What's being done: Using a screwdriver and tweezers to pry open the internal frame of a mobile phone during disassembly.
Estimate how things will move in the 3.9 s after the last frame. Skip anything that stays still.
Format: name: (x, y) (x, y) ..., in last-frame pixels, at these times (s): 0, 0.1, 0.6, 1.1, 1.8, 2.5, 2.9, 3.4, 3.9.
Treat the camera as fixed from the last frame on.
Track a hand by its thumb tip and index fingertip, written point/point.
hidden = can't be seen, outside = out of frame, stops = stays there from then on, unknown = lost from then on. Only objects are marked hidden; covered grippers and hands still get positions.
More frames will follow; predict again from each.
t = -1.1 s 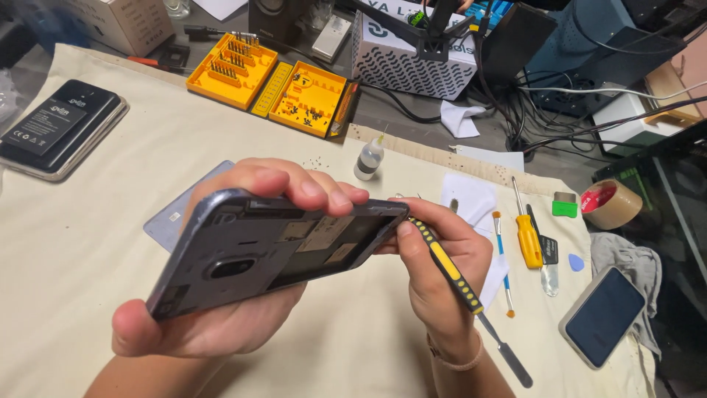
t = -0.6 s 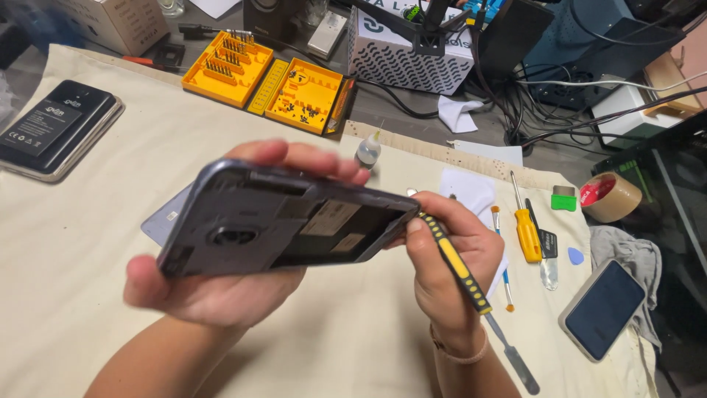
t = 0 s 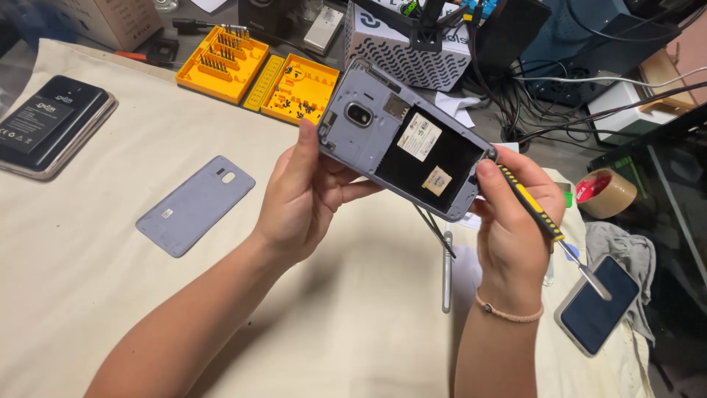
gray phone with exposed internal frame: (405, 139) (390, 125) (336, 146) (368, 188) (375, 198) (363, 190) (363, 186) (355, 190) (351, 185)
black and yellow metal pry tool: (536, 210) (521, 211) (461, 230) (475, 233) (470, 224) (459, 251) (467, 247) (436, 237) (394, 252)
left hand: (306, 125)/(366, 129) (347, 157)/(367, 134) (302, 139)/(364, 140) (348, 171)/(377, 125) (362, 183)/(374, 125) (345, 185)/(356, 123) (323, 149)/(416, 160) (311, 149)/(385, 150) (311, 154)/(397, 166)
right hand: (485, 163)/(492, 150) (465, 164)/(464, 157) (427, 178)/(422, 153) (406, 221)/(400, 213) (399, 214)/(395, 220) (381, 217)/(385, 224) (433, 213)/(423, 181) (411, 216)/(397, 188) (375, 225)/(378, 203)

